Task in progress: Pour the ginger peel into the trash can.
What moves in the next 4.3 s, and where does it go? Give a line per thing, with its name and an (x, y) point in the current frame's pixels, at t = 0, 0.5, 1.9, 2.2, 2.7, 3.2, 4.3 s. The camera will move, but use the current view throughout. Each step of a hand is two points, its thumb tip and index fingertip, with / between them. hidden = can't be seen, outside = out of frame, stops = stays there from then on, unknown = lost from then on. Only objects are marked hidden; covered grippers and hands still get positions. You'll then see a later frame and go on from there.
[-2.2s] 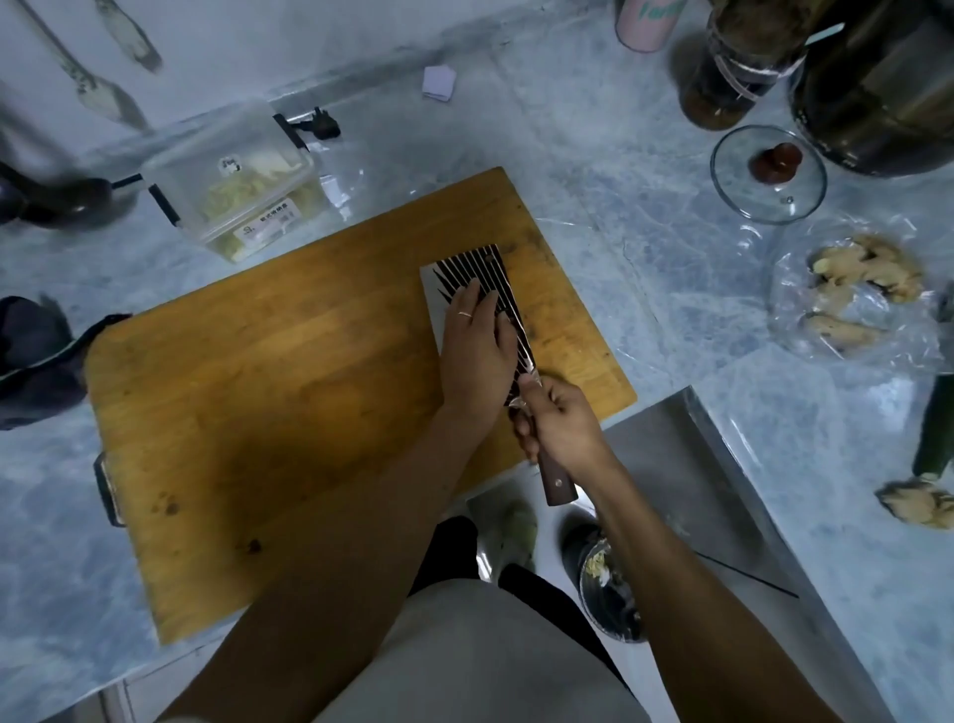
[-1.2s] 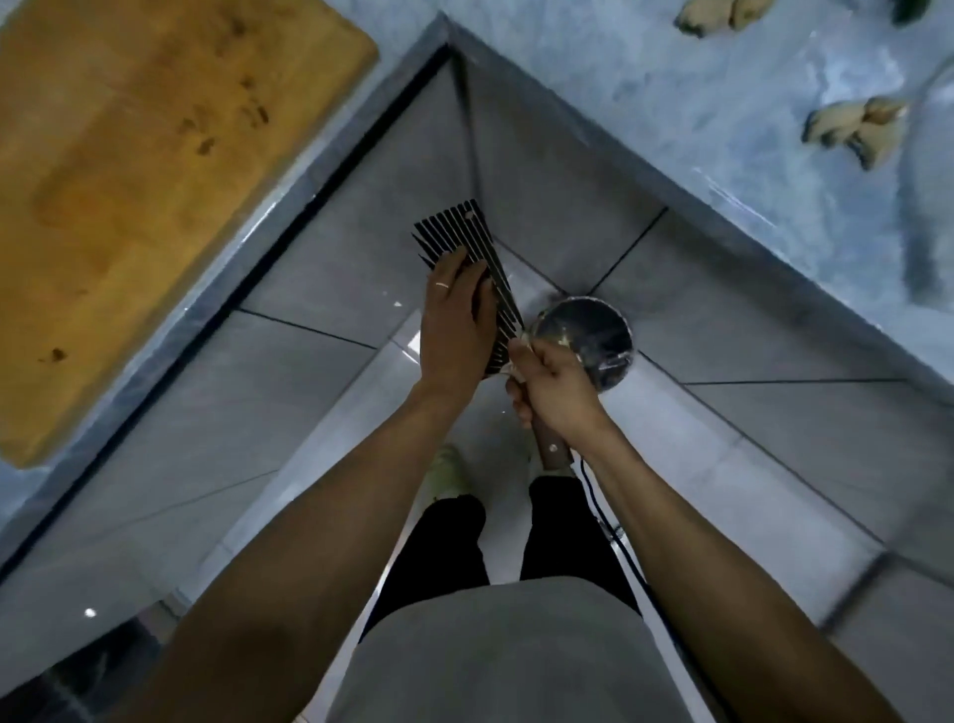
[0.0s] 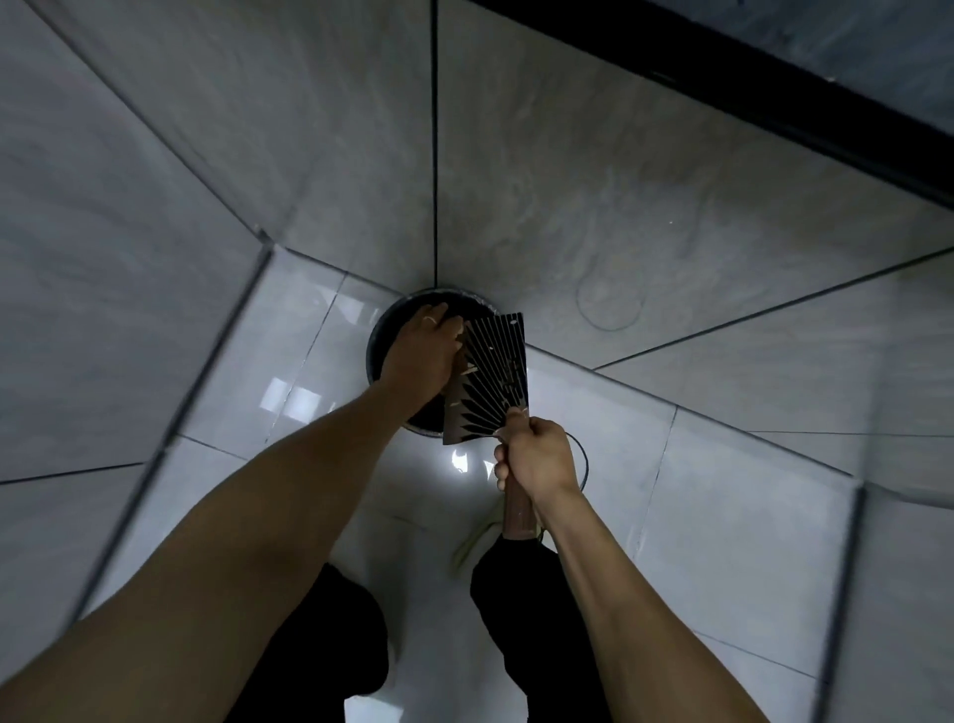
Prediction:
black striped cleaver with wooden handle: (493, 394) (500, 390) (507, 391) (510, 382) (366, 423) hidden outside
left hand: (455, 344)/(457, 318) (415, 392)/(451, 341) (462, 390)/(492, 329) (447, 384)/(449, 349) (130, 429)/(144, 367) unknown
right hand: (511, 409)/(497, 436) (521, 402)/(506, 429) (530, 401)/(529, 442) (529, 389)/(533, 432) (411, 431)/(438, 493) unknown

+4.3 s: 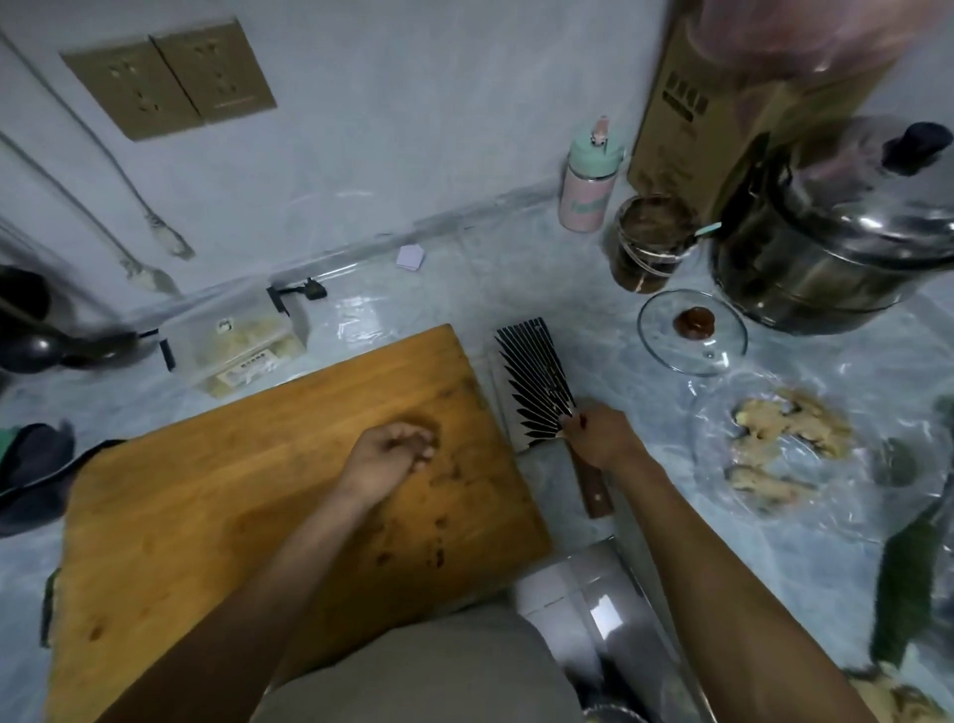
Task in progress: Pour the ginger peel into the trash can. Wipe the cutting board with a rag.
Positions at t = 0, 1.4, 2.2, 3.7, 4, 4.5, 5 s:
green and dark gray rag: (37, 474) (39, 469) (153, 643) (255, 576) (315, 445) (385, 534) (378, 544)
left hand: (421, 433)/(435, 437) outside outside/(20, 658) (113, 568)/(110, 524) (191, 533)/(193, 494) (301, 508)/(299, 475) (240, 572)/(224, 557)
right hand: (561, 412)/(569, 430) (114, 520)/(138, 533) outside/(125, 720) (300, 602)/(263, 605) (315, 508)/(299, 481) (450, 577)/(420, 564) (439, 596)/(402, 577)

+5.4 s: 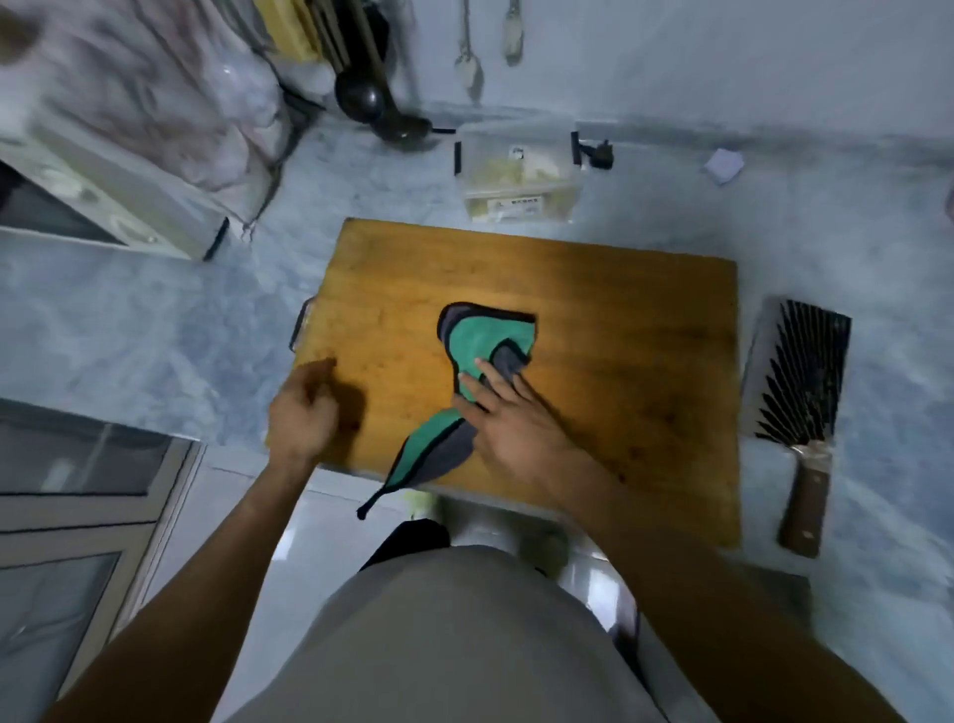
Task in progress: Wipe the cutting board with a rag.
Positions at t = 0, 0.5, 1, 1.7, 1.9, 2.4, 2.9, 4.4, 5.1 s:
green and dark gray rag: (474, 373) (248, 319) (245, 327) (402, 184) (427, 229) (443, 225) (463, 205) (636, 181) (395, 286)
clear plastic food box with black clips: (517, 173) (517, 173) (517, 173) (517, 173) (517, 173) (538, 155) (489, 117) (525, 179) (524, 180)
left hand: (331, 384)/(338, 370) (170, 363)/(192, 345) (173, 316)/(186, 295) (321, 223)/(334, 210) (416, 153)/(424, 169) (498, 147)/(486, 171) (436, 112)/(435, 124) (480, 159)/(470, 172) (386, 276)/(395, 254)
right hand: (474, 424)/(454, 384) (260, 366)/(247, 339) (279, 365)/(279, 367) (423, 227)/(425, 199) (441, 229)/(440, 206) (471, 238)/(469, 211) (489, 217)/(496, 199) (657, 203)/(667, 175) (419, 274)/(446, 252)

